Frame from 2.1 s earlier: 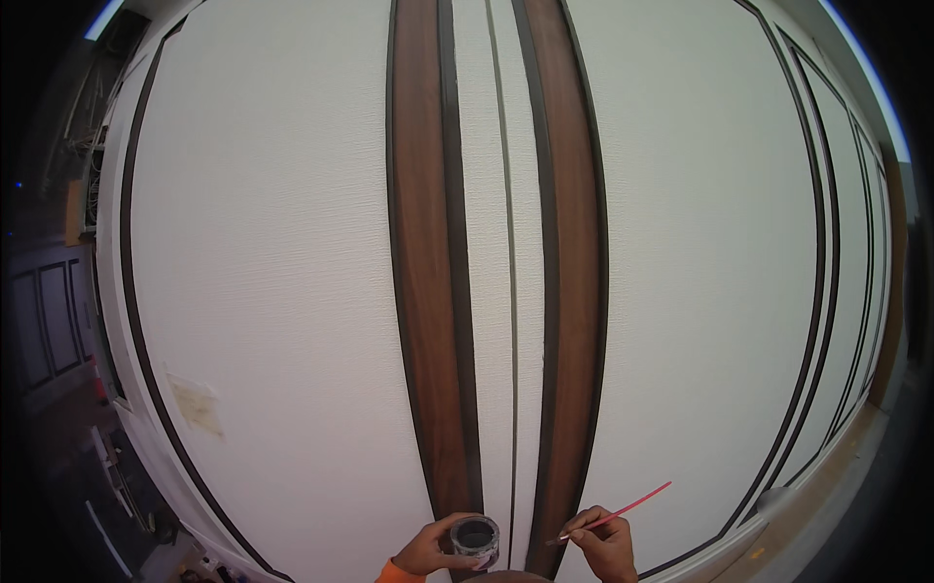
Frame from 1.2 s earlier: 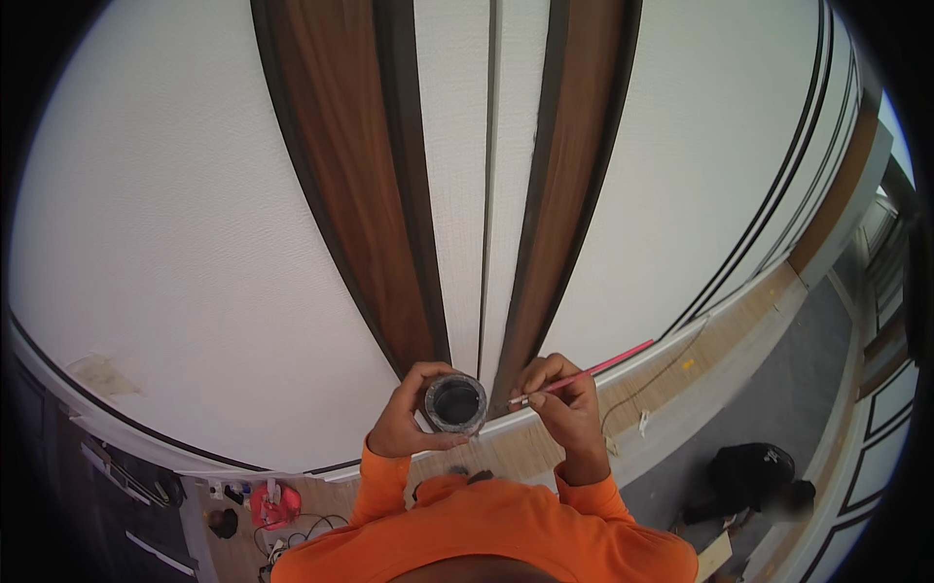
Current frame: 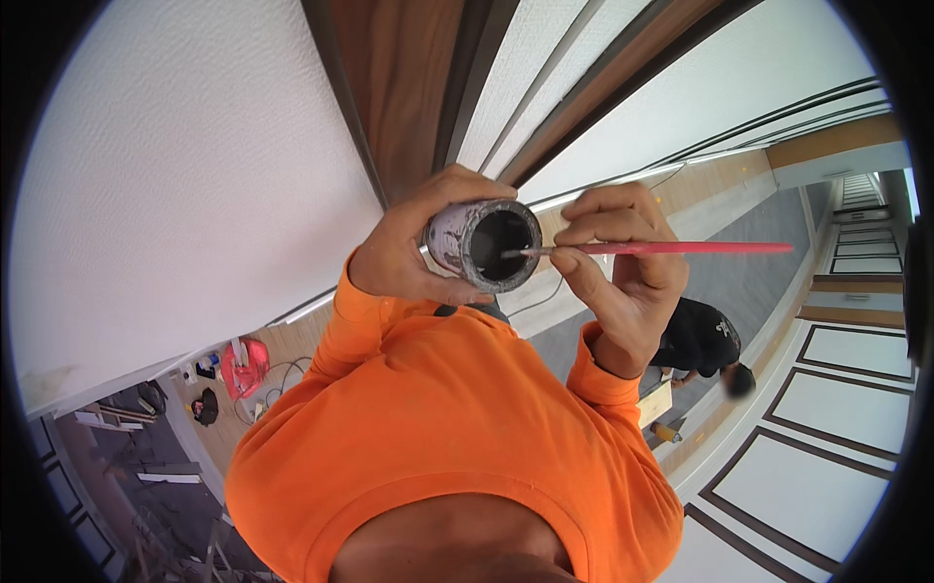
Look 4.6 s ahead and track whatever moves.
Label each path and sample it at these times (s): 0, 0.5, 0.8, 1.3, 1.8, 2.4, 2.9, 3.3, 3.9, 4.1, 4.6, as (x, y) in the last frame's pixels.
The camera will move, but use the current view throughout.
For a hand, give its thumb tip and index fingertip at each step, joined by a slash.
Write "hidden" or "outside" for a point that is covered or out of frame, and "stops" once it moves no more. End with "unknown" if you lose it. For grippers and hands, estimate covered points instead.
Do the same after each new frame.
small can of dark paint: (486, 243) (467, 245) (462, 247) (480, 245) (480, 233) (544, 47) (538, 49) (540, 64) stops
thin red paintbrush: (648, 248) (608, 241) (606, 240) (612, 228) (679, 232) hidden hidden hidden hidden hidden hidden
left hand: (488, 304)/(509, 197) (468, 307)/(493, 195) (463, 309)/(486, 201) (489, 302)/(506, 201) (487, 290)/(503, 190) (559, 99)/(544, 19) (564, 94)/(528, 21) (559, 110)/(531, 35) (564, 98)/(531, 27) (568, 98)/(531, 27) (561, 110)/(536, 28)
right hand: (550, 260)/(566, 237) (502, 260)/(509, 239) (496, 260)/(510, 241) (518, 250)/(534, 234) (592, 219)/(611, 211) unknown

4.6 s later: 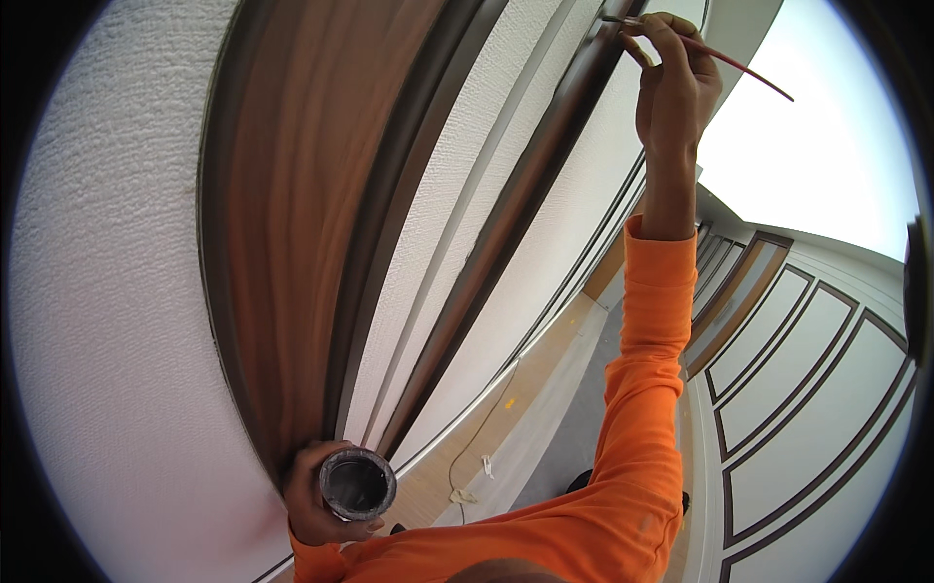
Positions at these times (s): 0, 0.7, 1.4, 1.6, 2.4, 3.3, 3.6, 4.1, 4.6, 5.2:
right hand: (660, 27)/(649, 18) (650, 15)/(645, 14) (650, 17)/(645, 13) (645, 24)/(640, 20) (642, 21)/(638, 20) (646, 28)/(642, 28) (662, 18)/(659, 14) (660, 14)/(656, 10) (647, 17)/(646, 13) (648, 21)/(644, 17)

